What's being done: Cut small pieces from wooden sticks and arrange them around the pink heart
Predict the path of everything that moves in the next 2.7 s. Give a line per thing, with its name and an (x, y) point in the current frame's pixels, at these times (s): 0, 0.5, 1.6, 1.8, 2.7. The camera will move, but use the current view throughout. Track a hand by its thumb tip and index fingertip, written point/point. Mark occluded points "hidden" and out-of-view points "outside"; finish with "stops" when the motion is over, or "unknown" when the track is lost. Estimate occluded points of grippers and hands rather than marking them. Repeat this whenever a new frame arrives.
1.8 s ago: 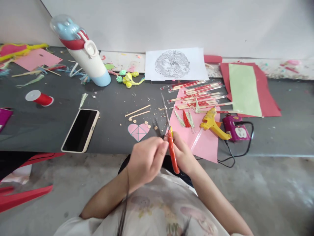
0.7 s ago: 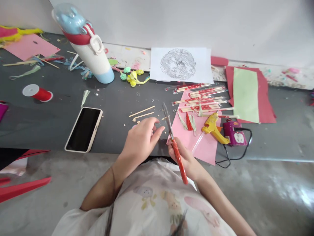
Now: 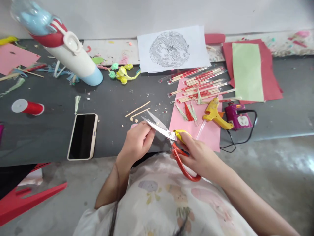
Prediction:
right hand: (170, 153)/(179, 146) (167, 150)/(174, 144) (165, 154)/(171, 140) (166, 151)/(171, 141) (167, 152)/(174, 144)

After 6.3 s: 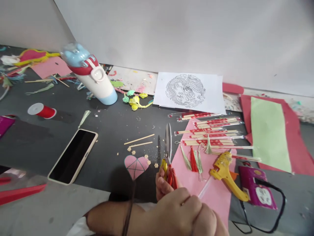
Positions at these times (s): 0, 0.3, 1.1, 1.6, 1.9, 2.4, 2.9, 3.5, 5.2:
scissors with red and yellow handles: hidden hidden (188, 154) (187, 149) (188, 150) (192, 163) (201, 179) (184, 170) (187, 152)

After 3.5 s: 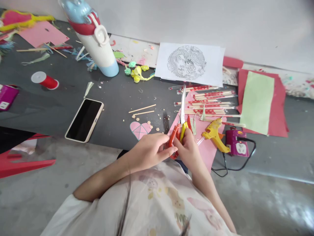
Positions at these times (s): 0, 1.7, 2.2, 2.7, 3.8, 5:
scissors with red and yellow handles: (181, 125) (185, 107) (181, 111) (175, 127) (170, 141) (169, 142)
short wooden stick piece: hidden hidden hidden (163, 90) (163, 115) (162, 118)
right hand: (172, 136)/(179, 138) (179, 117)/(176, 122) (176, 121)/(173, 123) (166, 138)/(165, 138) (163, 152)/(171, 152) (166, 151)/(172, 152)

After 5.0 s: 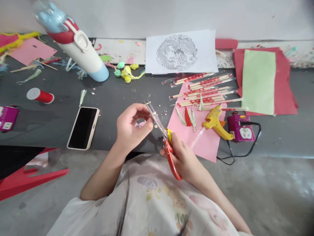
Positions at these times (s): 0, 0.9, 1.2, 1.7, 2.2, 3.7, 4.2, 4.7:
scissors with red and yellow handles: (167, 138) (167, 138) (167, 138) (165, 135) (165, 131) hidden (167, 131) (162, 138)
short wooden stick piece: (154, 115) (155, 114) (155, 114) (154, 113) (160, 105) hidden (162, 107) (153, 115)
left hand: (153, 118)/(150, 114) (152, 116)/(154, 119) (151, 115)/(154, 119) (151, 115)/(152, 116) (204, 160)/(206, 157) unknown
right hand: (164, 147)/(170, 148) (161, 152)/(171, 149) (161, 151)/(170, 149) (160, 144)/(169, 146) (180, 143)/(178, 150) unknown

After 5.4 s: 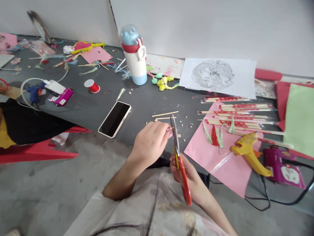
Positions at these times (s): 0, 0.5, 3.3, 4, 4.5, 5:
scissors with red and yellow handles: (178, 154) (175, 155) hidden hidden (181, 148) (183, 157)
short wooden stick piece: (171, 128) (168, 127) hidden hidden (176, 118) (174, 137)
left hand: (169, 131)/(169, 132) (161, 131)/(167, 136) unknown

